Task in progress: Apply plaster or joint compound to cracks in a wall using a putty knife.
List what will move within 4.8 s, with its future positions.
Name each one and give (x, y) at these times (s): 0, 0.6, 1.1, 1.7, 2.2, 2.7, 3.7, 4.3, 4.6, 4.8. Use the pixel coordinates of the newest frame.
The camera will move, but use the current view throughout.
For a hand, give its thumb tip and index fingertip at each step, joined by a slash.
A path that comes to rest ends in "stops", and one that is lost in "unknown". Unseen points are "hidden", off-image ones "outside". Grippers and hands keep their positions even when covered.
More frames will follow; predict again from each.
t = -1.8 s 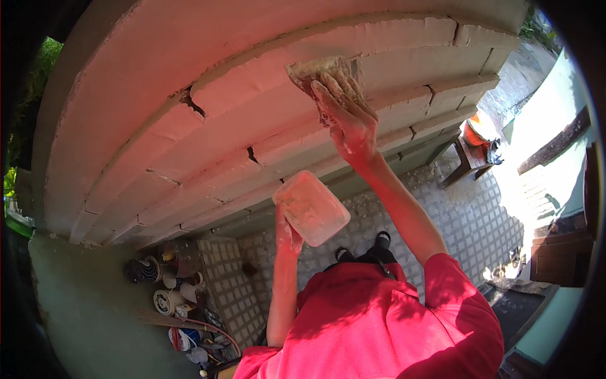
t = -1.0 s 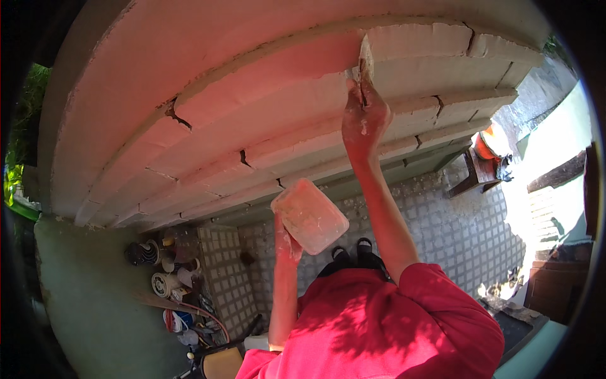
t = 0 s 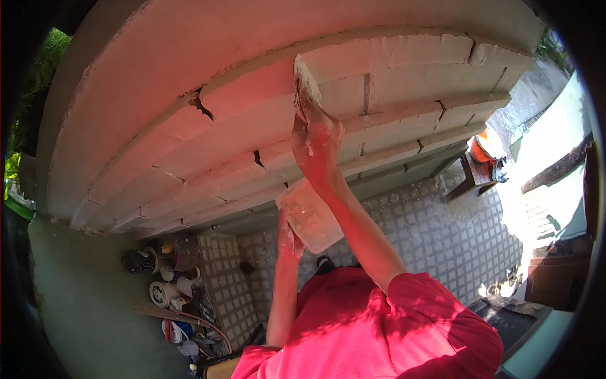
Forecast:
plaster-covered red putty knife: (305, 87) (327, 81) (290, 89) (281, 109) (295, 205) (299, 214) (305, 220) (317, 201) (330, 141) (335, 99)
translucent plastic plaster tub: (312, 217) (307, 213) (304, 214) (297, 203) (299, 206) (300, 217) (306, 224) (306, 216) (314, 192) (317, 177)
left hand: (281, 206)/(295, 199) (276, 201)/(291, 194) (272, 202)/(288, 195) (262, 192)/(281, 185) (262, 191)/(282, 183) (262, 197)/(286, 191) (272, 201)/(296, 199) (272, 193)/(295, 189) (278, 169)/(301, 165) (278, 158)/(299, 153)
right hand: (305, 114)/(303, 96) (333, 105)/(329, 81) (293, 116)/(287, 94) (295, 130)/(287, 110) (298, 194)/(299, 178) (301, 204)/(300, 185) (310, 213)/(309, 200) (328, 198)/(328, 183) (343, 140)/(346, 125) (348, 106)/(349, 89)

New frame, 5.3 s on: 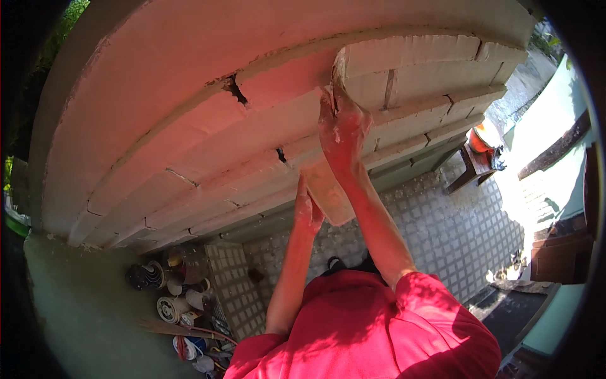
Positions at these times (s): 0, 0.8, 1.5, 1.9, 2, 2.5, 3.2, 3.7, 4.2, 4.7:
plaster-covered red putty knife: (338, 81) (369, 79) (377, 74) (298, 97) (306, 92) (313, 93) (304, 104) (317, 83) (314, 82) (315, 75)
translucent plastic plaster tub: (332, 189) (324, 204) (318, 210) (316, 213) (313, 215) (311, 218) (304, 219) (303, 223) (303, 228) (293, 233)
left hand: (300, 172)/(317, 167) (290, 189)/(308, 184) (283, 198)/(301, 192) (282, 202)/(298, 194) (280, 203)/(296, 196) (276, 208)/(292, 199) (269, 209)/(284, 199) unknown
right hand: (327, 97)/(329, 85) (370, 97)/(369, 83) (373, 91)/(370, 81) (302, 117)/(298, 111) (320, 116)/(318, 106) (316, 120)/(312, 101) (310, 123)/(307, 103) (322, 108)/(316, 90) (305, 111)/(300, 95) (319, 100)/(315, 76)

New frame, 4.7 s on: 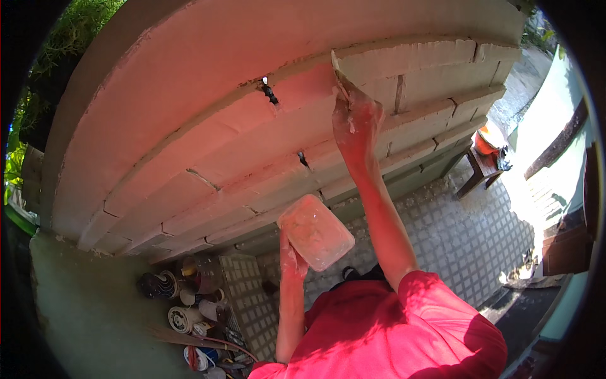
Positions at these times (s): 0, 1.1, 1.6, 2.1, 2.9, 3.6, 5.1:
plaster-covered red putty knife: (339, 79) (312, 107) (343, 117) (313, 104) (340, 122) (298, 117) (368, 76)
translucent plastic plaster tub: (316, 232) hidden (311, 238) (302, 243) (302, 243) hidden (322, 239)
right hand: (343, 100)/(338, 80) (304, 128)/(305, 102) (338, 134)/(344, 113) (298, 122)/(308, 102) (335, 139)/(336, 130) (311, 131)/(304, 105) (368, 96)/(362, 75)

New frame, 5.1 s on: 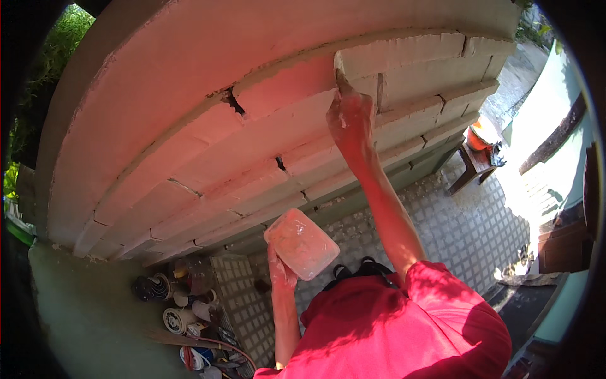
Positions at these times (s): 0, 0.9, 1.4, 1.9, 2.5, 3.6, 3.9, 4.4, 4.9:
plaster-covered red putty knife: (341, 78) (316, 102) (334, 125) (330, 84) (247, 119) (269, 95) (287, 105) (304, 129) (291, 120)
translucent plastic plaster tub: (302, 244) (319, 240) (307, 235) (285, 245) (261, 255) (256, 253) (255, 252) (246, 252) (249, 249)
left hand: (271, 239)/(283, 227) (287, 240)/(296, 227) (273, 234)/(285, 222) unknown
right hand: (341, 98)/(334, 77) (326, 122)/(318, 101) (350, 124)/(347, 109) (330, 98)/(336, 85) (256, 147)/(256, 125) (266, 134)/(264, 99) (274, 140)/(277, 112) (291, 138)/(303, 122) (280, 143)/(289, 123)

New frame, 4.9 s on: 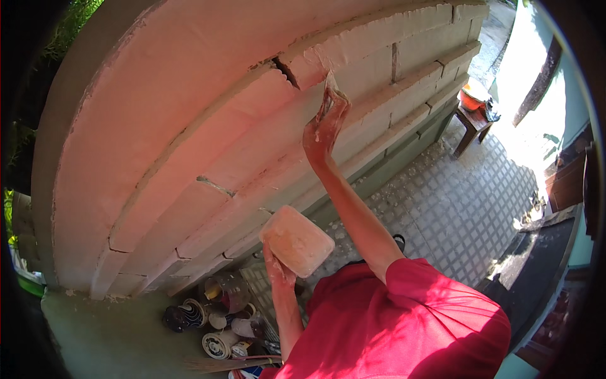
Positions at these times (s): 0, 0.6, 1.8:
plaster-covered red putty knife: (329, 91) (311, 86) (337, 65)
right hand: (320, 116)/(330, 93) (318, 120)/(312, 87) (348, 91)/(340, 59)

